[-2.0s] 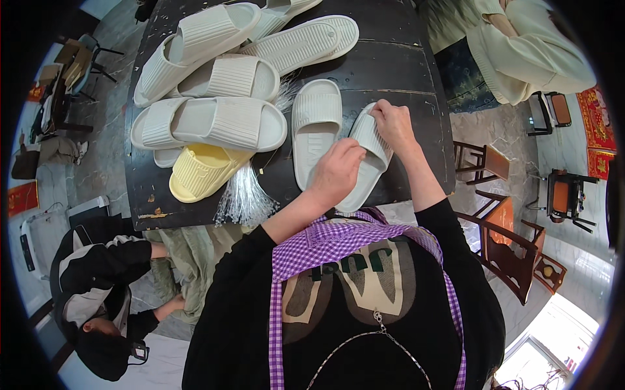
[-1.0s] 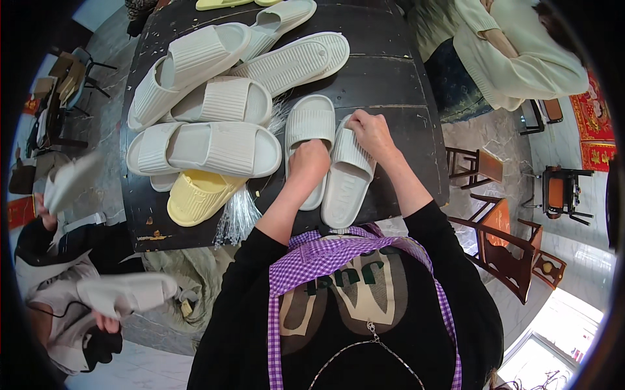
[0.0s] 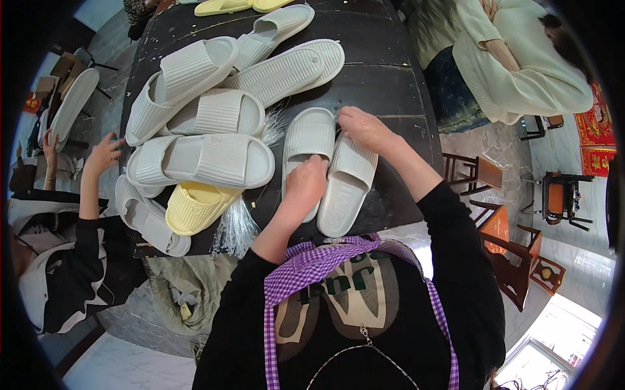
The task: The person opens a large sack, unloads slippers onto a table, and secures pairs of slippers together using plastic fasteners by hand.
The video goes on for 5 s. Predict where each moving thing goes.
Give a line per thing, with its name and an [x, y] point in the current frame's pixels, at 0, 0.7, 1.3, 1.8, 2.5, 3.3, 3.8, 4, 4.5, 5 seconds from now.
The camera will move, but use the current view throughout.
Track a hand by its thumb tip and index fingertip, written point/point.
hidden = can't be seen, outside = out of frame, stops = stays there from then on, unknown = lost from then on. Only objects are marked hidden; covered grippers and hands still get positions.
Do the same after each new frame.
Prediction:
light gray slipper: [308, 148] [320, 173] [316, 176] [316, 175] [314, 176] [312, 176] [315, 178] [318, 175] [343, 137] [357, 47]
light gray slipper: [349, 180] [354, 186] [353, 188] [353, 188] [352, 188] [353, 187] [356, 187] [355, 181] [382, 178] outside
light gray slipper: [149, 218] [149, 218] [149, 218] [149, 218] [149, 218] [149, 218] [149, 218] [149, 218] [149, 218] [166, 201]
left hand: [320, 165]/[317, 164] [349, 131]/[348, 128] [354, 130]/[356, 131] [356, 136]/[356, 138] [353, 140]/[353, 143] [357, 140]/[354, 143] [360, 132]/[361, 132] [338, 127]/[343, 116] [153, 197]/[138, 192] [152, 195]/[135, 194]
right hand: [347, 132]/[344, 128] [363, 138]/[363, 135] [366, 137]/[364, 136] [368, 139]/[367, 134] [366, 142]/[366, 139] [365, 144]/[365, 142] [374, 139]/[373, 135] [382, 138]/[380, 129] [387, 132]/[385, 129] [410, 18]/[404, 18]

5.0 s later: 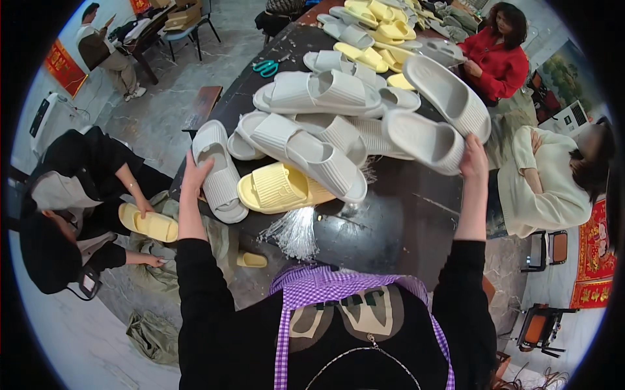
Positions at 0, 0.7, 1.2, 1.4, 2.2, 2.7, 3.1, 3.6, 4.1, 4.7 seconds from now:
light gray slipper: [423, 141] [400, 176] [411, 192] [414, 192] [430, 190] [220, 204] [209, 204] [203, 196] [211, 185] [211, 185]
light gray slipper: [447, 97] [427, 146] [432, 163] [426, 157] [442, 147] [203, 157] [197, 172] [201, 155] stops
light gray slipper: [219, 172] [249, 148] [282, 141] [295, 143] [320, 134] stops
yellow slipper: hidden [226, 113] [226, 113] [226, 113] [226, 113] [226, 113] [226, 113] [235, 109] [316, 165] [441, 265]
yellow slipper: hidden [202, 138] [202, 138] [202, 138] [202, 138] [202, 138] [202, 138] [217, 131] [219, 89] [405, 282]
nested pair of yellow slippers: [285, 187] [285, 187] [285, 187] [285, 187] [285, 187] [285, 187] [285, 187] [285, 187] [285, 187] [380, 191]
bundle of clear plastic fasteners: [296, 229] [296, 229] [296, 229] [296, 229] [275, 206] [283, 213] [293, 223] stops
left hand: [211, 159]/[194, 148] [240, 129]/[237, 117] [267, 117]/[266, 103] [281, 118]/[277, 105] [278, 208]/[278, 195] [267, 237]/[264, 218] [209, 225]/[200, 211] [194, 215]/[190, 200] [264, 219]/[258, 202] [347, 192]/[369, 179]
right hand: [468, 134]/[464, 132] [443, 180]/[438, 176] [438, 199]/[430, 198] [432, 195]/[425, 194] [451, 192]/[445, 191] [223, 161]/[227, 157] [214, 166]/[214, 165] [237, 111]/[246, 91] [269, 61]/[280, 45] [451, 276]/[466, 253]

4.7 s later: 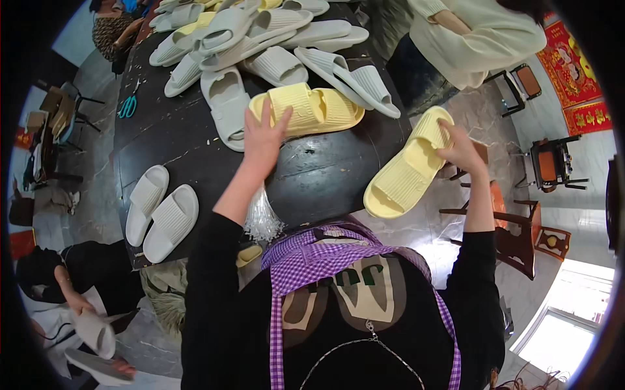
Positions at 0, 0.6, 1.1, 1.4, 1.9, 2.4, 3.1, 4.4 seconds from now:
yellow slipper: [422, 144] [368, 117] [388, 139] [409, 141] [440, 172] [390, 152] [381, 148] [381, 148]
yellow slipper: [398, 182] [343, 148] [371, 182] [382, 178] [344, 165] [331, 168] [336, 157] [336, 157]
nested pair of yellow slippers: [308, 110] [308, 86] stops
bundle of clear plastic fasteners: [262, 207] [262, 207] [271, 157] [292, 163] stops
left hand: [282, 135]/[292, 107] [278, 128]/[273, 104] [273, 167]/[266, 146] [336, 189]/[327, 164] [297, 149]/[302, 135] [337, 115]/[343, 113] [311, 184]/[313, 182] [360, 179]/[365, 180]
right hand: [439, 149]/[440, 119] [381, 117]/[379, 93] [405, 143]/[395, 116] [425, 150]/[423, 121] [457, 177]/[465, 150] [404, 151]/[392, 118] [329, 164]/[320, 168] [400, 158]/[401, 177]

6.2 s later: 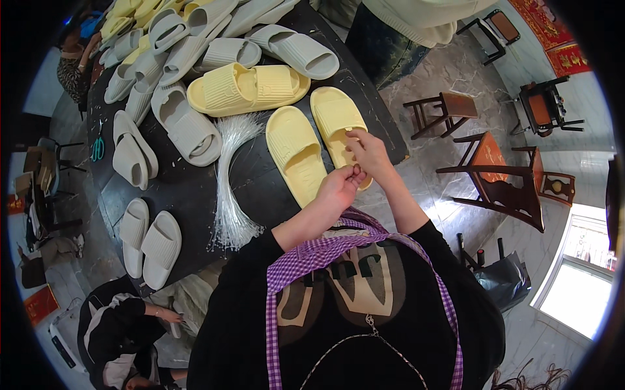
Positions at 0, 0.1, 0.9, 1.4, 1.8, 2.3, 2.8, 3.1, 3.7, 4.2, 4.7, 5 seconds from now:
yellow slipper: [340, 132] [341, 130] [343, 132] [344, 133] [343, 133] [342, 153] [337, 153] [338, 152] [337, 151] [336, 153] [338, 155] [338, 157]
left hand: [351, 167]/[353, 164] [353, 163]/[354, 160] [345, 144]/[346, 143] [346, 143]/[348, 142] [345, 140]/[346, 139] [319, 158]/[324, 165] [313, 150]/[315, 161] [311, 148]/[315, 161] [312, 150]/[316, 159] [312, 151]/[315, 159] [301, 112]/[297, 107] [304, 112]/[301, 108]
right hand: [349, 144]/[349, 138] [362, 145]/[359, 137] [331, 96]/[339, 97] [324, 98]/[330, 93] [320, 99]/[325, 95] [333, 104]/[336, 103] [312, 102]/[308, 102] [295, 109]/[285, 107] [299, 110]/[297, 109] [305, 107]/[305, 106] stops

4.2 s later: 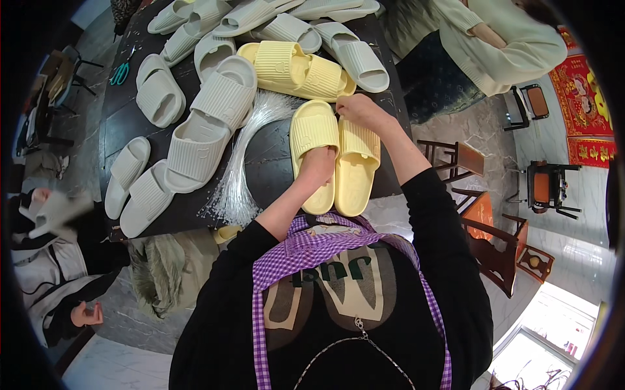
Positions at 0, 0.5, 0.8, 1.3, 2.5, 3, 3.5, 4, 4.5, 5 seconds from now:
yellow slipper: [356, 162] [357, 164] [356, 166] [356, 168] [354, 169] [354, 169] [354, 169] [358, 163] [378, 144] [176, 161]
yellow slipper: [314, 146] [318, 161] [318, 161] [319, 162] [317, 164] [316, 163] [315, 164] [316, 165] [322, 134] [127, 172]
left hand: [334, 152]/[333, 161] [339, 113]/[336, 107] [340, 114]/[339, 110] [341, 112]/[341, 110] [340, 113]/[341, 113] [339, 114]/[339, 114] [340, 118]/[340, 118] [318, 134]/[310, 114] [302, 157]/[290, 126] [115, 192]/[106, 177]
right hand: [342, 110]/[341, 109] [343, 110]/[342, 111] [348, 111]/[345, 112] [351, 112]/[350, 109] [349, 115]/[351, 114] [346, 114]/[349, 110] [344, 117]/[348, 111] [377, 132]/[380, 120] [384, 167]/[398, 131] [228, 164]/[222, 124]

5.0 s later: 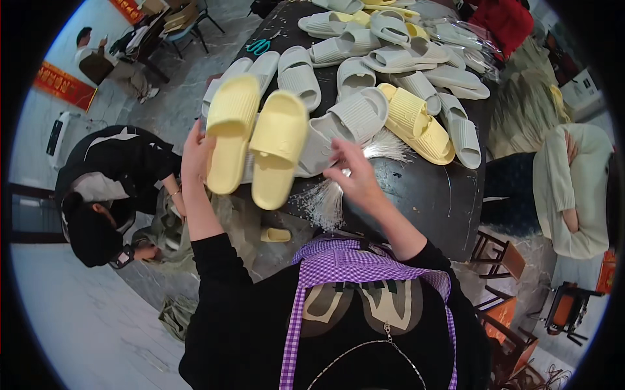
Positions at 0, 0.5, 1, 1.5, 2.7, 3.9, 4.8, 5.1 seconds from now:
yellow slipper: [278, 148] [256, 153] [252, 149] stops
yellow slipper: [230, 132] [224, 147] [219, 150] stops
bundle of clear plastic fasteners: [330, 193] [330, 193] [330, 193] [330, 193] [330, 193] [330, 193] [347, 164] [371, 157]
light gray slipper: [356, 116] [356, 116] [354, 121] [357, 125] [448, 215] [446, 209] stops
light gray slipper: [319, 144] [319, 144] [317, 154] [321, 150] [413, 205] [403, 203] stops
left hand: [213, 141]/[209, 125] [219, 131]/[209, 114] [315, 140]/[302, 118] [317, 176]/[306, 136] [418, 174]/[421, 166] [350, 153]/[349, 151] [329, 188]/[331, 181] [362, 191]/[369, 175]
right hand: [332, 171]/[343, 138] [392, 193]/[390, 187] [373, 134]/[368, 137] [383, 117]/[376, 127] [479, 188]/[472, 186] [417, 205]/[416, 199] [423, 181]/[414, 194] [417, 198]/[410, 211]

